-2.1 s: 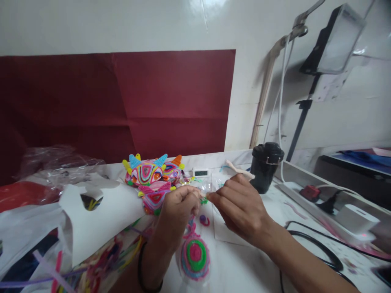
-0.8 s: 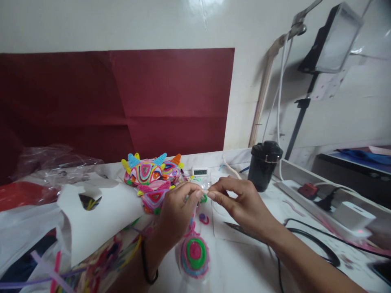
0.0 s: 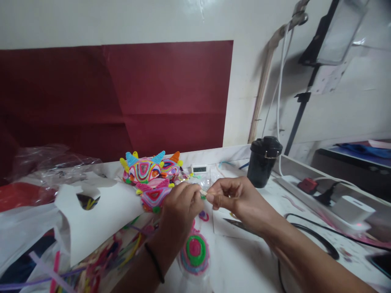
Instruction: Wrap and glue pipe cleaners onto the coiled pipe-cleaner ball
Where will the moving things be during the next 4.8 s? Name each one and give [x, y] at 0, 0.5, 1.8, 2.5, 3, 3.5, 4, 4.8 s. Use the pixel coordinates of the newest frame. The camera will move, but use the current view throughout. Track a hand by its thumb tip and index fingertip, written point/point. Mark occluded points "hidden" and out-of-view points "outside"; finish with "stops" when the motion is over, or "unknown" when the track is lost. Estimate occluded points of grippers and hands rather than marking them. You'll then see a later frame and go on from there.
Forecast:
multicolored coiled pipe-cleaner ball: [194, 252] [194, 252] [194, 252] [194, 252] [194, 252] [194, 252] [194, 252] [200, 242]
cream pipe cleaner: [214, 195] [232, 222] [230, 171] [234, 169] [236, 169] [233, 168] [202, 206] [211, 242]
left hand: [193, 191]/[201, 196] [188, 188]/[193, 190] [201, 186]/[204, 191] [199, 193]/[202, 197] [197, 191]/[198, 198] [188, 228]/[197, 226] [186, 218]/[197, 211] [177, 230]/[186, 238]
right hand: [203, 196]/[211, 203] [212, 203]/[212, 205] [212, 190]/[214, 198] [212, 198]/[210, 205] [212, 196]/[211, 202] [214, 191]/[212, 197] [206, 211]/[205, 212] [205, 270]/[192, 219]

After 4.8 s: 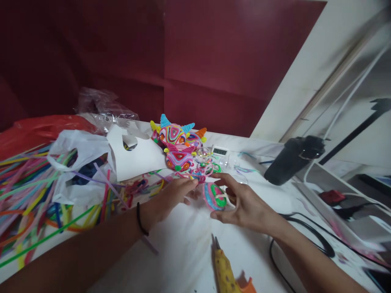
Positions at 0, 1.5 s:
multicolored coiled pipe-cleaner ball: [213, 196] [203, 194]
left hand: [198, 181]/[202, 190] [200, 192]/[195, 193]
right hand: [213, 213]/[211, 178] [223, 205]/[214, 206]

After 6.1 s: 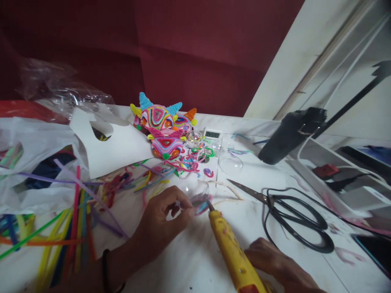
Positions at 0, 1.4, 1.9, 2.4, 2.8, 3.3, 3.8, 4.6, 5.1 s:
multicolored coiled pipe-cleaner ball: [197, 199] [196, 198] [183, 180] [186, 174] [193, 165] [207, 162] [209, 165] stops
cream pipe cleaner: [227, 187] [227, 187] [227, 187] [227, 187] [211, 185] [227, 158] [222, 163] [218, 166] [216, 167]
yellow hot glue gun: hidden hidden [235, 260] [209, 285] [194, 240] stops
left hand: [189, 209]/[188, 214] [186, 210]/[184, 213] [175, 185]/[171, 185] [179, 178]/[174, 179] [190, 168]/[184, 171] [204, 159]/[198, 163] [207, 164]/[199, 169] [205, 167]/[198, 172] [207, 166]/[197, 173]

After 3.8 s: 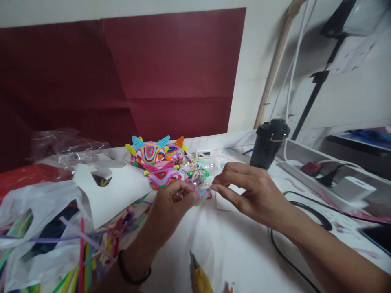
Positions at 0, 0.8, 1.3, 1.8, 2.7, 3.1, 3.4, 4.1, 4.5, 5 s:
cream pipe cleaner: [210, 189] [208, 192] [208, 193] [206, 194] [204, 191] [201, 191] [200, 190] [203, 187] [205, 185] [206, 186]
left hand: [198, 193]/[193, 198] [197, 196]/[192, 201] [198, 194]/[191, 202] [198, 195]/[190, 203] [194, 194]/[183, 202] [193, 193]/[184, 201] [192, 192]/[182, 200] [189, 189]/[179, 198] stops
right hand: [216, 186]/[214, 189] [213, 188]/[212, 193] [214, 188]/[212, 196] [213, 189]/[215, 200] [212, 185]/[211, 194] [211, 187]/[211, 193] [209, 187]/[212, 192] [213, 185]/[217, 186] stops

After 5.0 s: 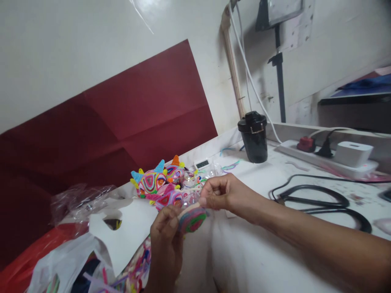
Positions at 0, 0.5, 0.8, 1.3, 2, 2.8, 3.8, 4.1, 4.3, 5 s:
multicolored coiled pipe-cleaner ball: [192, 215] [193, 217] [194, 217] [198, 220] [198, 213] [208, 207] [216, 219] [216, 223] [217, 223] [219, 218]
cream pipe cleaner: [193, 207] [194, 207] [194, 205] [196, 204] [196, 193] [210, 184] [218, 198] [217, 201] [218, 201] [219, 196]
left hand: [177, 215]/[176, 226] [177, 214]/[178, 223] [179, 213]/[180, 216] [181, 212]/[184, 211] [181, 204]/[181, 208] [186, 199]/[184, 205] [187, 222]/[186, 220] [188, 225]/[185, 226] [187, 227]/[184, 225] [190, 228]/[184, 225]
right hand: [194, 209]/[205, 204] [196, 204]/[194, 196] [197, 204]/[202, 203] [200, 207]/[208, 206] [205, 200]/[213, 196] [219, 189]/[223, 185] [229, 199]/[221, 186] [230, 201]/[225, 191] [230, 201]/[226, 190] [229, 197]/[224, 185]

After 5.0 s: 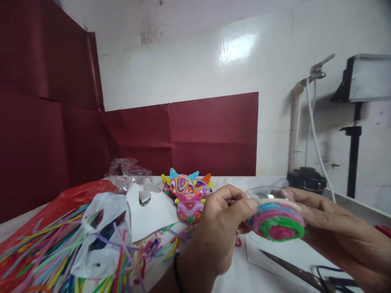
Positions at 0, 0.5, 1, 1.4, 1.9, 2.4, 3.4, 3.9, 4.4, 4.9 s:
multicolored coiled pipe-cleaner ball: [276, 217] [277, 217] [270, 213] [269, 212] [266, 212] [261, 206] [252, 208] [248, 212] [252, 211] [249, 208]
cream pipe cleaner: [281, 201] [280, 201] [274, 197] [273, 196] [271, 199] [263, 207] [248, 216] [248, 219] [252, 214] [250, 208]
left hand: [260, 205]/[247, 207] [259, 204]/[246, 206] [254, 195]/[244, 201] [248, 195]/[243, 203] [243, 189]/[248, 197] [247, 197]/[248, 186] [254, 219]/[259, 215] [254, 220]/[251, 214] [252, 213]/[243, 204] [248, 209]/[237, 199]
right hand: [289, 208]/[278, 203] [290, 208]/[276, 201] [289, 203]/[282, 203] [289, 202]/[284, 205] [288, 204]/[285, 208] [268, 210]/[280, 214] [254, 217]/[269, 224] [252, 218]/[260, 219] [257, 212]/[251, 205] [260, 207]/[267, 207]

